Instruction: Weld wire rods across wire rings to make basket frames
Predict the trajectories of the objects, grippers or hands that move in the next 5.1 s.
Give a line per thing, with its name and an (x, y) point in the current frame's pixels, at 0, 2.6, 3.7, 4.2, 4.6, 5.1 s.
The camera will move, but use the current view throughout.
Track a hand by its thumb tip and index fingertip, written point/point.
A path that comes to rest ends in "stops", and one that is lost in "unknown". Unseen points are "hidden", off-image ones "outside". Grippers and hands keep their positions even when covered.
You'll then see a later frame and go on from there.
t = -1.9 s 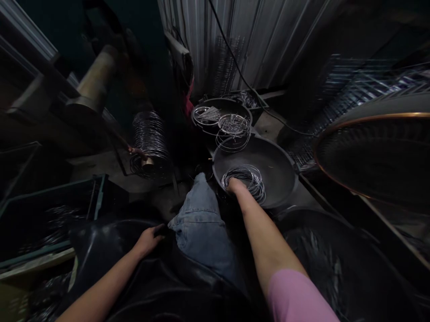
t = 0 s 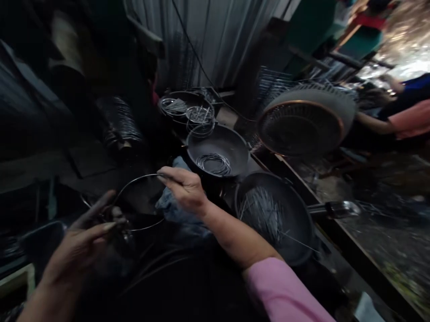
wire ring: (142, 202) (166, 212) (167, 216) (143, 201) (137, 186) (124, 177)
bunch of wire rings: (107, 219) (148, 217) (139, 218) (112, 227) (105, 215) (84, 215)
bundle of short straight wire rods: hidden (264, 212) (258, 211) (211, 170) (188, 164) (124, 182)
left hand: (117, 222)/(109, 196) (152, 217)/(152, 211) (144, 228)/(149, 214) (125, 219)/(128, 206) (119, 203)/(122, 191) (107, 201)/(111, 187)
right hand: (159, 179)/(154, 173) (277, 201)/(279, 200) (249, 214)/(258, 208) (201, 179)/(200, 170) (181, 182)/(177, 174) (127, 214)/(115, 198)

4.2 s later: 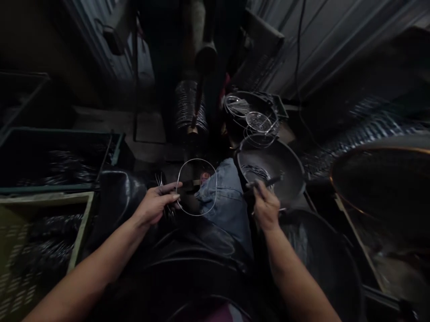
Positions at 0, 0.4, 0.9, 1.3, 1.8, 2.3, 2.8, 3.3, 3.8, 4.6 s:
wire ring: (197, 187) (200, 172) (197, 159) (203, 157) (204, 146) (205, 142) (203, 142) (191, 157) (185, 156) (183, 147)
bunch of wire rings: (166, 197) (167, 184) (158, 179) (164, 174) (166, 167) (167, 164) (166, 164) (152, 173) (145, 170) (143, 165)
bundle of short straight wire rods: (267, 185) (248, 170) (187, 162) (187, 160) (187, 150) (189, 147) (189, 146) (195, 158) (189, 160) (190, 148)
left hand: (180, 196)/(181, 184) (182, 180)/(183, 170) (179, 175)/(183, 163) (182, 171)/(186, 160) (184, 160)/(188, 151) (186, 155)/(191, 146) (186, 152)/(190, 144) (171, 166)/(174, 159) (160, 166)/(164, 157) (160, 154)/(164, 148)
right hand: (258, 191)/(258, 181) (240, 186)/(237, 176) (187, 193)/(181, 175) (192, 189)/(183, 171) (194, 177)/(182, 161) (196, 173)/(185, 158) (194, 171)/(182, 159) (200, 193)/(193, 172) (199, 183)/(190, 173) (199, 170)/(189, 160)

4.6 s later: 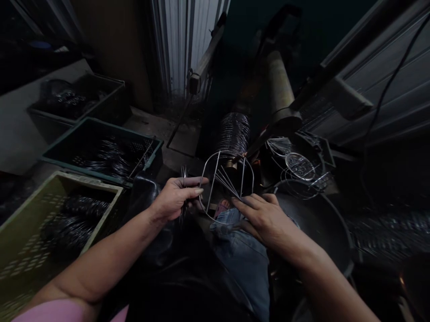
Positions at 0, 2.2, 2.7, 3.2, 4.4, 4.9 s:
wire ring: (227, 187) hidden hidden (218, 204) (229, 202) (234, 191)
bunch of wire rings: (185, 193) hidden hidden (176, 213) (188, 187) (191, 182)
bundle of short straight wire rods: (229, 183) hidden hidden hidden (265, 182) (271, 166)

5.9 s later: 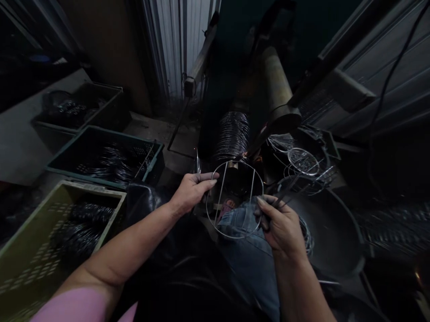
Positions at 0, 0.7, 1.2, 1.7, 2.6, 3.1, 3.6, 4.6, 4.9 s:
wire ring: (235, 199) (252, 195) (234, 180) hidden hidden hidden hidden hidden hidden
wire ring: hidden hidden hidden (194, 227) (245, 230) (239, 233) (228, 216) (255, 198) (257, 193)
bunch of wire rings: (198, 174) (218, 168) (189, 205) (179, 230) (209, 228) (211, 228) (190, 221) (213, 210) (213, 202)
bundle of short straight wire rods: (286, 191) (305, 194) (274, 174) (208, 201) (300, 222) (311, 227) (273, 218) (227, 191) (230, 185)
left hand: (218, 183)/(218, 175) (245, 181)/(243, 170) (198, 190)/(191, 172) (161, 205)/(181, 187) (220, 239)/(225, 233) (221, 235)/(224, 220) (209, 222)/(211, 205) (230, 206)/(234, 191) (234, 200)/(237, 185)
right hand: (258, 199)/(259, 199) (276, 196)/(278, 197) (260, 177)/(265, 180) (196, 214)/(199, 210) (286, 230)/(287, 224) (288, 240)/(314, 225) (259, 252)/(257, 229) (236, 230)/(225, 209) (239, 224)/(229, 202)

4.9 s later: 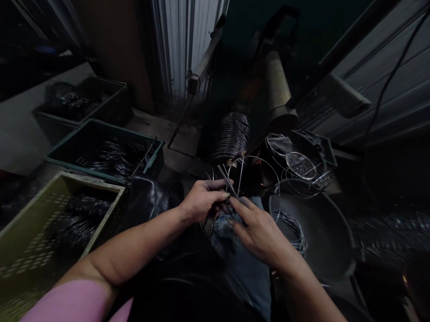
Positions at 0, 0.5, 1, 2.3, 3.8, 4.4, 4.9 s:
wire ring: (254, 190) (251, 189) (222, 199) (227, 184) (225, 203) (226, 198) (229, 190)
bunch of wire rings: (210, 197) (209, 193) (182, 205) (189, 190) (189, 200) (188, 196) (187, 191)
bundle of short straight wire rods: (228, 182) (229, 184) (222, 199) (225, 183) (248, 177) (246, 174) (251, 171)
left hand: (231, 195)/(234, 182) (227, 193)/(231, 181) (198, 201)/(202, 189) (204, 185)/(208, 175) (204, 199)/(206, 190) (204, 194)/(205, 186) (207, 187)/(208, 179)
right hand: (235, 219)/(226, 197) (235, 222)/(228, 201) (233, 242)/(221, 216) (235, 218)/(230, 200) (241, 190)/(244, 194) (238, 189)/(240, 189) (239, 177)/(243, 179)

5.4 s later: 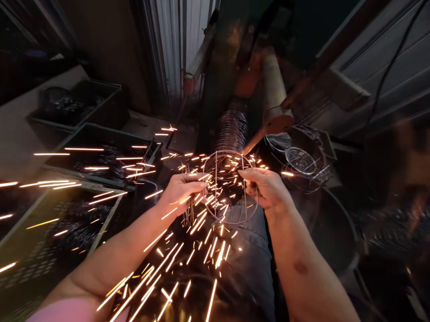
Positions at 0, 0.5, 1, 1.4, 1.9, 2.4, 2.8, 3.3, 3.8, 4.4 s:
wire ring: (230, 187) (227, 185) (234, 205) (243, 199) (249, 192) (229, 176) hidden hidden hidden hidden
wire ring: hidden hidden hidden hidden hidden hidden hidden (195, 236) (190, 235) (221, 243)
bunch of wire rings: (189, 199) (186, 186) (201, 187) (210, 181) (214, 175) (186, 215) (184, 229) (177, 241) (187, 224) (201, 235)
bundle of short straight wire rods: (258, 172) (265, 174) (270, 198) (279, 195) (284, 187) (270, 171) (238, 202) (211, 209) (202, 219) (262, 224)
left hand: (209, 184)/(210, 177) (206, 185)/(206, 177) (225, 193)/(221, 182) (234, 186)/(229, 178) (241, 179)/(236, 169) (195, 194)/(195, 180) (174, 192)/(194, 184) (178, 202)/(190, 185) (193, 202)/(189, 182) (205, 214)/(203, 192)

